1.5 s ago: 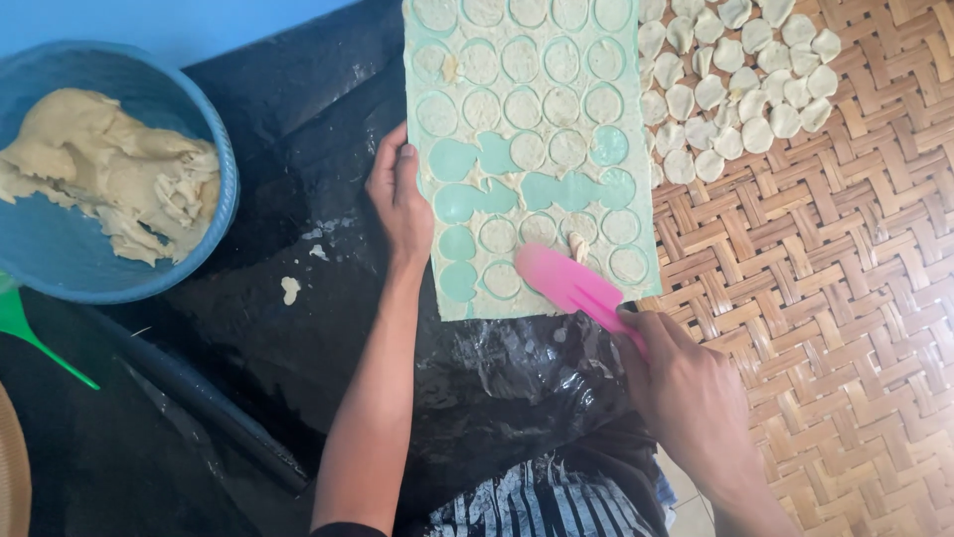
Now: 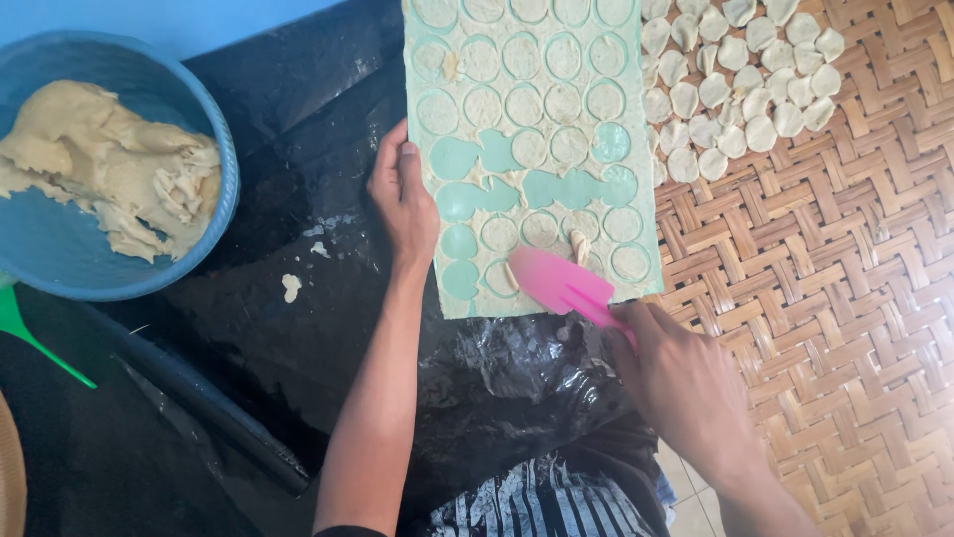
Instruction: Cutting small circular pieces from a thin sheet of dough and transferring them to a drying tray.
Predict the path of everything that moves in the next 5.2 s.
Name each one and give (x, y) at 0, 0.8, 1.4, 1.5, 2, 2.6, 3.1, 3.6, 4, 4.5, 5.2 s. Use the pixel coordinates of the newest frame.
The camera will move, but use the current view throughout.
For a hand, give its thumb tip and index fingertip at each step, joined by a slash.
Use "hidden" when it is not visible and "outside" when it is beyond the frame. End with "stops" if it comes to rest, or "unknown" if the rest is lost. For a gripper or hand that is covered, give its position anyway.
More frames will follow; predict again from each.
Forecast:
pink plastic spatula: (568, 288) (692, 223) (792, 220) (803, 211) (671, 208) (615, 255) (610, 248) (596, 245) (602, 240) (766, 183) (829, 207)
small round dough piece: (502, 277) (649, 174) (729, 161) stops
small round dough piece: (540, 228) (540, 228) (540, 228) (540, 228) (540, 228) (540, 228) (540, 228) (540, 228) (536, 220) (738, 130) (749, 153)
left hand: (408, 148)/(419, 119) (408, 136)/(418, 113) (408, 136)/(421, 107) (407, 135)/(421, 107) (405, 140)/(418, 115) (404, 145)/(414, 122) (403, 143)/(416, 121) (406, 142)/(418, 117) (406, 142)/(418, 118) (410, 129)/(423, 106) (412, 125)/(425, 100)
right hand: (611, 335)/(626, 326) (714, 291)/(703, 283) (786, 274)/(804, 270) (806, 273)/(821, 265) (696, 273)/(711, 256) (648, 314)/(663, 298) (639, 303)/(653, 293) (641, 293)/(648, 277) (642, 288)/(650, 276) (766, 256)/(769, 245) (826, 269)/(847, 256)

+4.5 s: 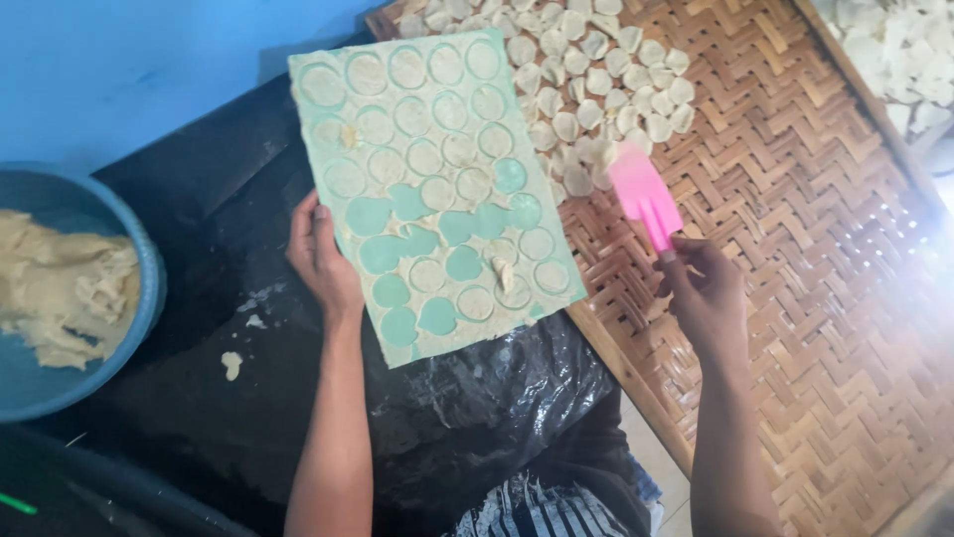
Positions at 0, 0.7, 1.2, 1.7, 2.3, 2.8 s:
pink plastic spatula: (645, 194) (702, 203) (497, 281) (489, 286) (489, 281) (486, 291)
small round dough piece: (614, 154) (636, 169) stops
right hand: (664, 256)/(665, 245) (716, 255)/(729, 240) (545, 322)/(549, 299) (530, 327)/(537, 312) (532, 322)/(537, 307) (535, 337)/(537, 317)

